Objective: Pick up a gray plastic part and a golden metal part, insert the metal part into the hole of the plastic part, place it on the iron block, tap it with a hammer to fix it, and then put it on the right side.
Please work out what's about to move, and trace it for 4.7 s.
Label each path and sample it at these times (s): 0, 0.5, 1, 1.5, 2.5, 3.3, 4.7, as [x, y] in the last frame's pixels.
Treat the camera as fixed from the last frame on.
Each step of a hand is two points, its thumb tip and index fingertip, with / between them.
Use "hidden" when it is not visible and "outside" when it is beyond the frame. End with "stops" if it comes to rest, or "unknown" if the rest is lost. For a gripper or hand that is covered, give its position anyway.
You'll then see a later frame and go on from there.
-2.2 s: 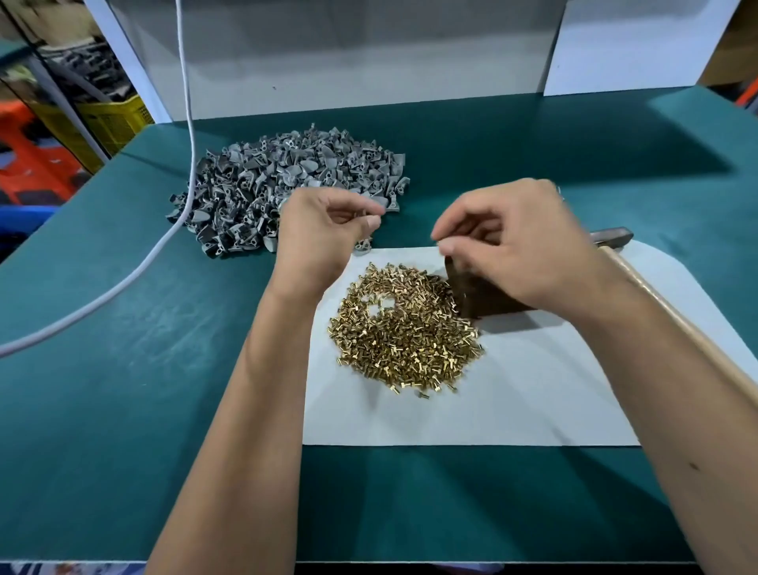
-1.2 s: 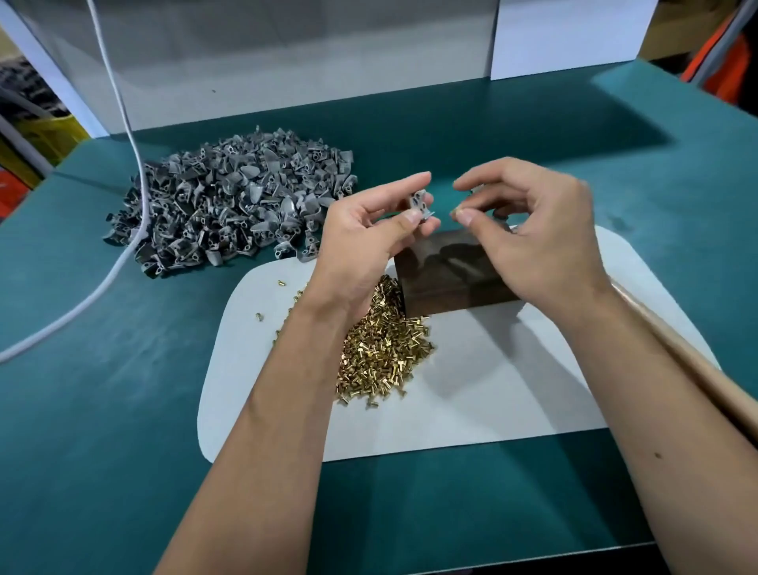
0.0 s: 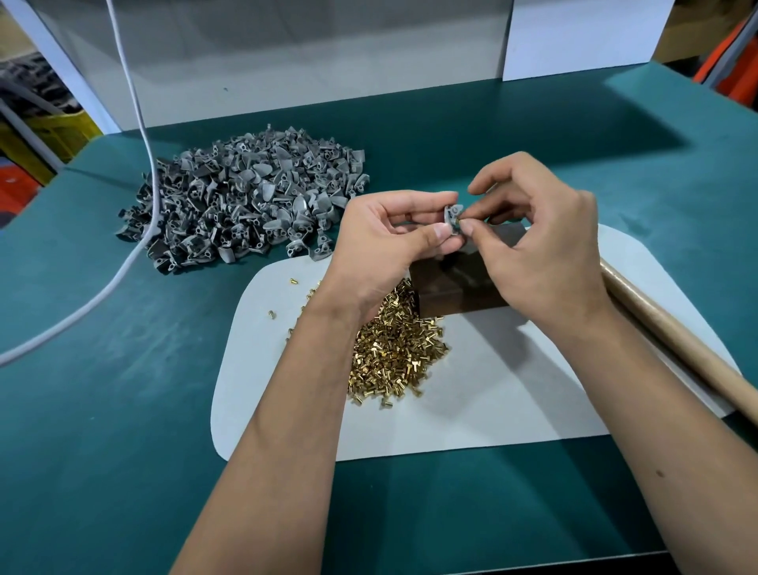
gray plastic clip: [452, 217] [457, 223] [449, 213] [462, 210] [464, 218] [457, 210] [465, 231]
left hand: [444, 239]/[450, 205] [448, 246]/[450, 209] [440, 234]/[444, 207] [452, 211]/[457, 207] [454, 235]/[456, 223] [443, 220]/[450, 219] [458, 236]/[463, 224]
right hand: [468, 221]/[476, 192] [470, 226]/[485, 221] [465, 215]/[461, 204] [477, 207]/[476, 209] [479, 217]/[472, 221] [472, 209]/[471, 209] [491, 208]/[480, 214]

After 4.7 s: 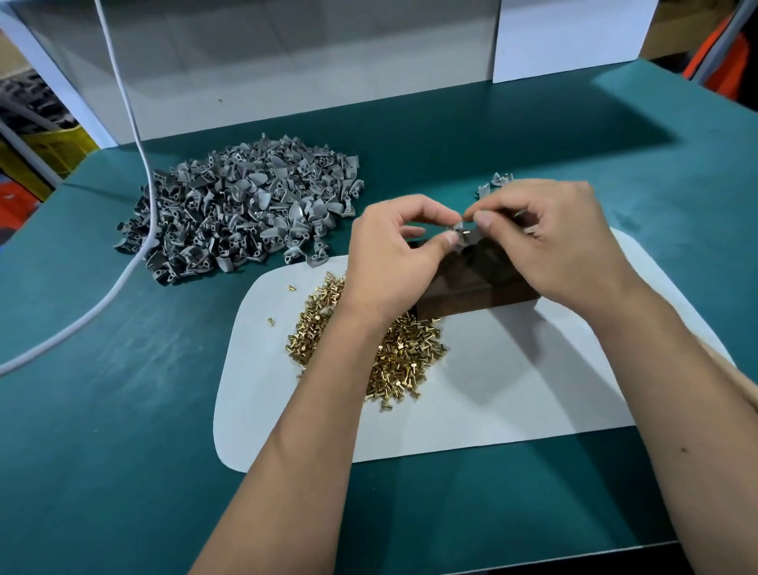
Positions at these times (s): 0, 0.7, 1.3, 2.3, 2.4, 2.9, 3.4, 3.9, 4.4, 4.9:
hammer with wooden handle: [717, 359] [578, 190] [502, 151] [470, 197] [475, 192] [492, 143] [488, 198] [577, 238] [603, 266] [643, 310]
gray plastic clip: [458, 232] [459, 244] [458, 243] [458, 248] [455, 244] [457, 242] [454, 245] [458, 241] [461, 239] [483, 193]
left hand: [452, 238]/[455, 226] [449, 250]/[446, 246] [449, 250]/[446, 245] [449, 251]/[444, 245] [451, 251]/[446, 247] [449, 250]/[444, 247] [450, 250]/[445, 247] [451, 246]/[454, 244] [453, 244]/[459, 243] [447, 214]/[492, 190]
right hand: [482, 209]/[472, 216] [580, 192]/[595, 225] [486, 170]/[504, 214] [466, 193]/[489, 225] [472, 203]/[505, 229] [474, 170]/[488, 198] [475, 205]/[516, 230] [590, 256]/[588, 254] [471, 245]/[459, 216] [485, 199]/[487, 191]

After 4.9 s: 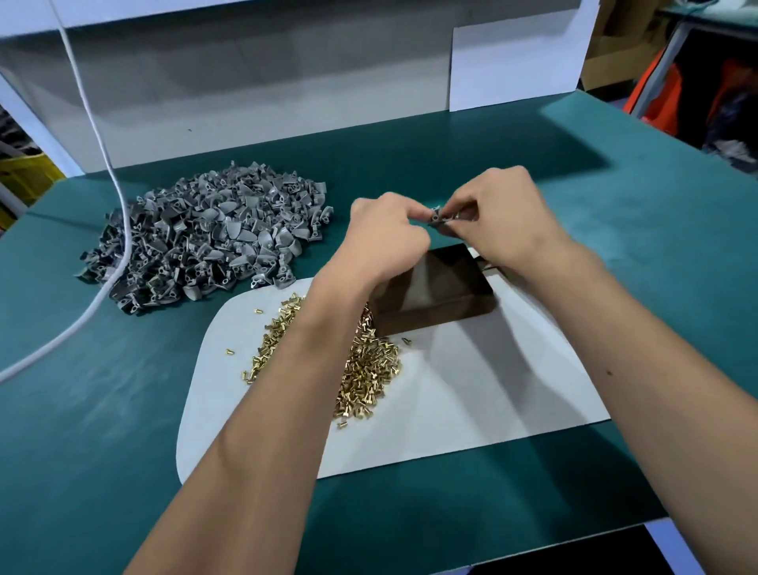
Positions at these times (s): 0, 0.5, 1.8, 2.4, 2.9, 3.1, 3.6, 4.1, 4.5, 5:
gray plastic clip: [437, 217] [450, 236] [450, 236] hidden hidden hidden hidden hidden hidden hidden
gray plastic clip: hidden hidden hidden [379, 222] [402, 236] [404, 234] [409, 242] [402, 238] [395, 232] [389, 239]
small brass rivet: hidden hidden [296, 322] [405, 251] hidden hidden hidden hidden hidden [393, 236]
left hand: [403, 238]/[444, 215] [417, 222]/[442, 208] [199, 254]/[198, 252] [379, 231]/[380, 223] [395, 247]/[396, 233] [396, 247]/[397, 232] [399, 250]/[402, 242] [400, 260]/[392, 243] [395, 241]/[390, 230] [378, 221]/[390, 242]
right hand: [438, 223]/[440, 216] [485, 205]/[467, 192] [303, 317]/[293, 324] [409, 244]/[395, 242] [406, 237]/[430, 210] [412, 236]/[440, 206] [420, 242]/[436, 219] [413, 239]/[432, 211] [407, 226]/[401, 226] [404, 233]/[396, 233]

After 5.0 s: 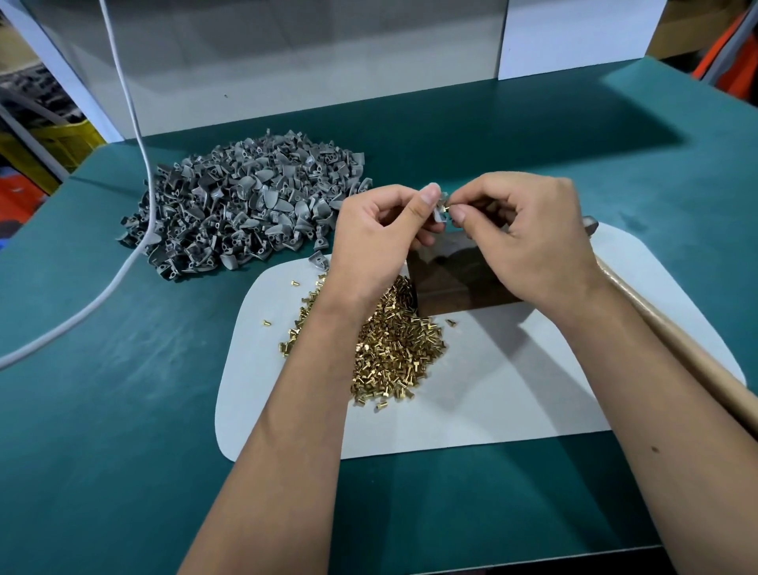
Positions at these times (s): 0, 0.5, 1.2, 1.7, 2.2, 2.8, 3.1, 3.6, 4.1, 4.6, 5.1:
hammer with wooden handle: [651, 315] [651, 315] [651, 315] [651, 315] [651, 315] [651, 315] [651, 315] [651, 315] [562, 235] [583, 174] [517, 141]
gray plastic clip: [439, 211] [444, 206] [445, 214] [445, 217] [439, 210] [458, 200] [459, 204] [460, 215] [452, 209] [467, 243] [465, 241]
small brass rivet: [444, 209] [451, 206] hidden hidden [450, 211] hidden hidden hidden hidden [464, 239] [462, 239]
left hand: [428, 192]/[440, 215] [440, 228]/[439, 202] [442, 232]/[442, 214] [442, 236]/[442, 216] [431, 223]/[441, 214] [450, 222]/[454, 201] [452, 224]/[453, 209] [454, 236]/[458, 221] [446, 212]/[448, 214] [458, 247]/[451, 236] [452, 247]/[448, 245]
right hand: [457, 205]/[448, 205] [461, 204]/[451, 207] [463, 212]/[460, 219] [463, 214]/[455, 222] [465, 206]/[456, 205] [476, 197]/[471, 197] [477, 201]/[472, 204] [475, 209]/[468, 211] [562, 247]/[594, 254] [561, 181]/[577, 209] [495, 157]/[522, 208]

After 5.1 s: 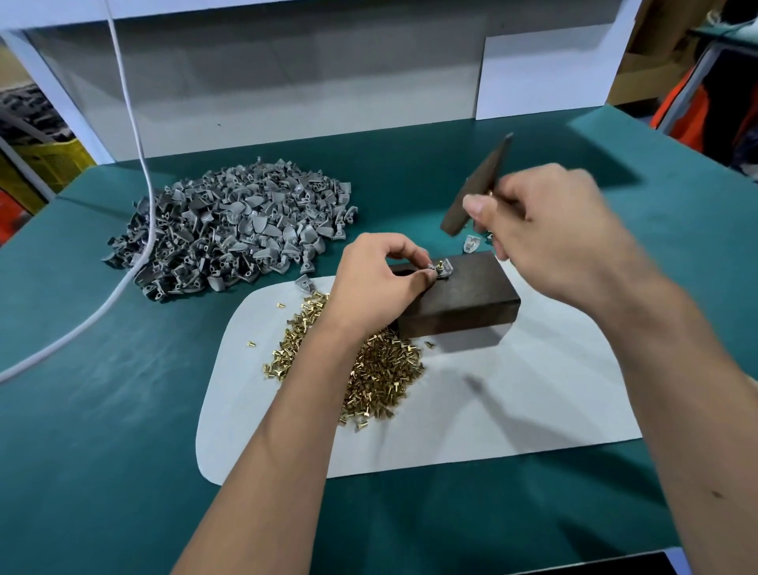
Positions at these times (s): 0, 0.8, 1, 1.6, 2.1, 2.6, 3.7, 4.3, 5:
hammer with wooden handle: [478, 187] [469, 221] [473, 198] [454, 226] [486, 167] [465, 226] [539, 309] stops
gray plastic clip: [443, 268] [444, 271] [442, 269] [444, 272] [443, 269] [439, 271] [432, 247] [431, 246] [459, 234]
left hand: [431, 273]/[427, 271] [432, 275]/[427, 273] [431, 274]/[427, 273] [431, 276]/[430, 272] [431, 276]/[428, 274] [433, 276]/[428, 273] [428, 248]/[427, 260] [420, 238]/[430, 241] [387, 214]/[405, 200]
right hand: [467, 195]/[492, 240] [457, 227]/[477, 253] [460, 205]/[490, 242] [445, 242]/[476, 262] [459, 192]/[477, 220] [456, 234]/[491, 258] [433, 222]/[425, 238] [429, 258]/[445, 258] [500, 223]/[492, 195]

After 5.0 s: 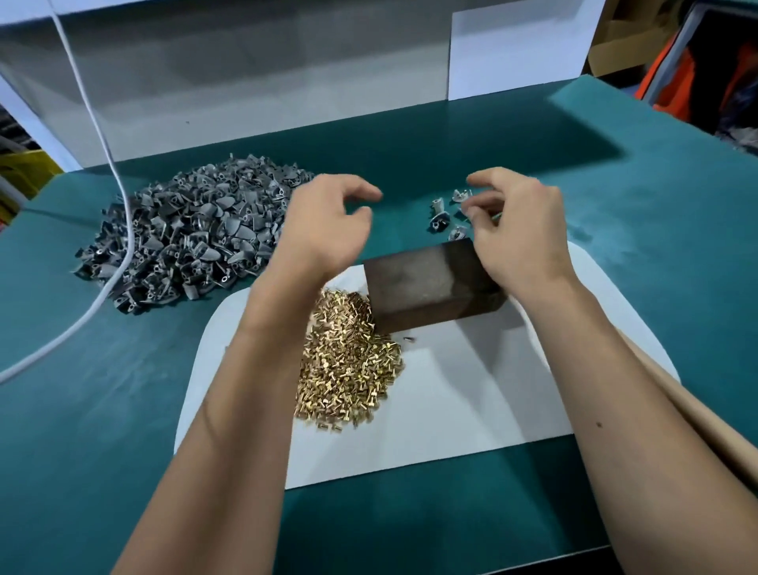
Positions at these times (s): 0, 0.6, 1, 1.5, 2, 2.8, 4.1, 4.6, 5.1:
gray plastic clip: [282, 284] [282, 284] [287, 282] hidden hidden [377, 217] [401, 238] [391, 229] [404, 220]
left hand: [359, 206]/[378, 191] [272, 291]/[286, 275] [285, 292]/[287, 285] [193, 250]/[186, 256] [221, 255]/[197, 260] [371, 224]/[369, 214] [398, 253]/[394, 236] [380, 231]/[388, 222] [398, 236]/[400, 224]
right hand: [476, 209]/[467, 180] [290, 358]/[292, 348] [270, 345]/[288, 339] [179, 367]/[229, 300] [266, 344]/[271, 342] [423, 226]/[414, 216] [413, 250]/[410, 219] [405, 226]/[399, 221] [417, 215]/[415, 218]

